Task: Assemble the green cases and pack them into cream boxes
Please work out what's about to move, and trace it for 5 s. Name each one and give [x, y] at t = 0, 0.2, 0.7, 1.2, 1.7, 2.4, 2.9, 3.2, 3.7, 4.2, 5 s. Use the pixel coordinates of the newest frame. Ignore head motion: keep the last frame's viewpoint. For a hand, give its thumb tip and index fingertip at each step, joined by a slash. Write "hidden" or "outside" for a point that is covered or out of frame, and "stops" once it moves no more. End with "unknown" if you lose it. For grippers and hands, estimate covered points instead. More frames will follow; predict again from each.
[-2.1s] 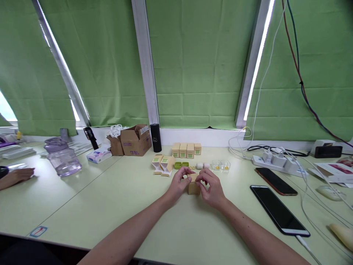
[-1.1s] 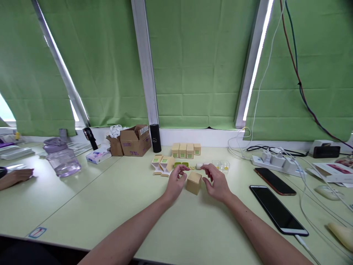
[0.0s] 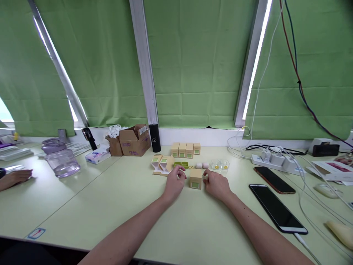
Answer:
cream cardboard box: [196, 179] [196, 179] [195, 178] [201, 151] [199, 155] [197, 153] stops
green plastic case: [185, 165] [185, 165] [185, 165] [185, 165] [185, 165] [185, 165] [185, 165] [185, 165] [185, 165] [187, 167] [196, 172]
right hand: [207, 181]/[205, 177] [209, 184]/[204, 174] [199, 182]/[197, 169] [204, 153]/[204, 145] [202, 157]/[202, 153] [202, 158]/[199, 154] [199, 166]/[197, 165] [196, 184]/[195, 183] [196, 184]/[195, 181] [198, 183]/[196, 178] [200, 178]/[198, 167]

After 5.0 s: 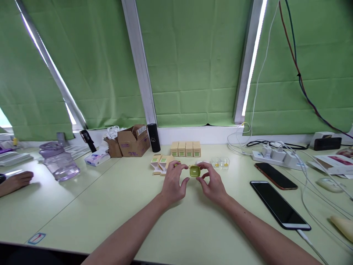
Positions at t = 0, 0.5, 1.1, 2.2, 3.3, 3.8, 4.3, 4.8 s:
green plastic case: [195, 171] [195, 171] [194, 171] [196, 171] [188, 171] [185, 168] stops
left hand: [186, 178]/[189, 169] [189, 176]/[192, 167] [190, 175]/[191, 170] [190, 177]/[191, 180] [188, 177]/[189, 166] [186, 174]/[183, 163] stops
right hand: [199, 177]/[198, 166] [199, 176]/[198, 165] [198, 176]/[197, 165] [197, 176]/[198, 168] [200, 172]/[199, 171] [203, 176]/[195, 172] [197, 172]/[194, 174] [202, 183]/[198, 185]

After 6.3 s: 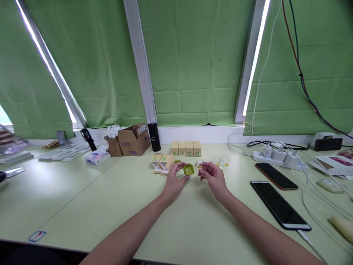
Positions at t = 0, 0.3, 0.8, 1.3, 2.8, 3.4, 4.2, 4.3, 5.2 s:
small metal prong piece: [199, 166] [196, 171] hidden hidden hidden [189, 172] stops
left hand: [189, 176]/[185, 165] [190, 178]/[189, 167] [192, 181]/[193, 169] [193, 182]/[194, 170] [192, 179]/[192, 166] [189, 172]/[190, 173] [191, 171]/[190, 175] stops
right hand: [199, 169]/[200, 166] [198, 172]/[197, 171] [198, 174]/[193, 174] [199, 174]/[194, 176] [198, 179]/[192, 165] stops

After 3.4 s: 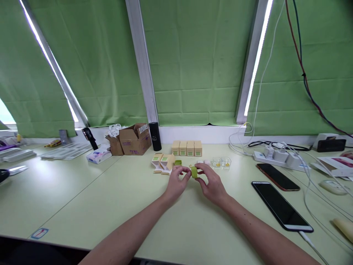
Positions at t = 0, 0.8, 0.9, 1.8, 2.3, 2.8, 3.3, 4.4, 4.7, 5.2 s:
left hand: [190, 172]/[190, 172] [192, 171]/[191, 175] [192, 171]/[191, 175] [191, 171]/[190, 175] [190, 171]/[189, 175] [189, 170]/[188, 174] [185, 169]/[185, 165] [191, 178]/[193, 167] stops

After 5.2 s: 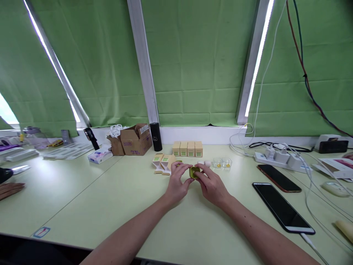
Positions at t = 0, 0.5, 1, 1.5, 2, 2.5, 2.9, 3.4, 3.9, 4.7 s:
green plastic case: [195, 172] [194, 172] [199, 167] [197, 175] [195, 173] [187, 166] [186, 167] [185, 167] [186, 168] [188, 170]
white plastic insert: [201, 163] [201, 163] [201, 163] [201, 163] [201, 163] [201, 163] [200, 164] [199, 159] [200, 165] [203, 170]
left hand: [192, 178]/[194, 167] [193, 178]/[193, 166] [191, 178]/[193, 165] [192, 181]/[199, 170] [194, 179]/[196, 169] [189, 170]/[185, 160] [189, 173]/[185, 162] [188, 174]/[183, 162] [189, 176]/[185, 163] [189, 177]/[187, 164]
right hand: [200, 177]/[192, 174] [200, 177]/[193, 173] [203, 167]/[201, 172] [199, 170]/[200, 176] [203, 169]/[201, 174] [207, 169]/[203, 164] [203, 166]/[200, 161] [201, 161]/[200, 158] [203, 164]/[202, 166] [198, 173]/[202, 168]

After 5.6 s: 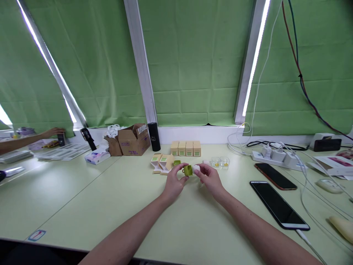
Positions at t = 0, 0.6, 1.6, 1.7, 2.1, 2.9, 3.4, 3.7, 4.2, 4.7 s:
white plastic insert: [196, 169] [195, 171] [195, 172] [195, 172] [194, 172] [193, 175] stops
left hand: [188, 178]/[189, 165] [189, 179]/[192, 166] [191, 178]/[191, 165] [191, 177]/[190, 164] [192, 176]/[193, 164] [192, 173]/[191, 163] [192, 173]/[192, 164] [192, 173]/[192, 164] [191, 173]/[192, 165] [196, 175]/[193, 165]
right hand: [194, 170]/[195, 167] [193, 170]/[194, 171] [194, 170]/[192, 168] [194, 169]/[192, 168] [193, 170]/[194, 171] [194, 179]/[189, 171] [192, 180]/[189, 172] [193, 179]/[189, 172] stops

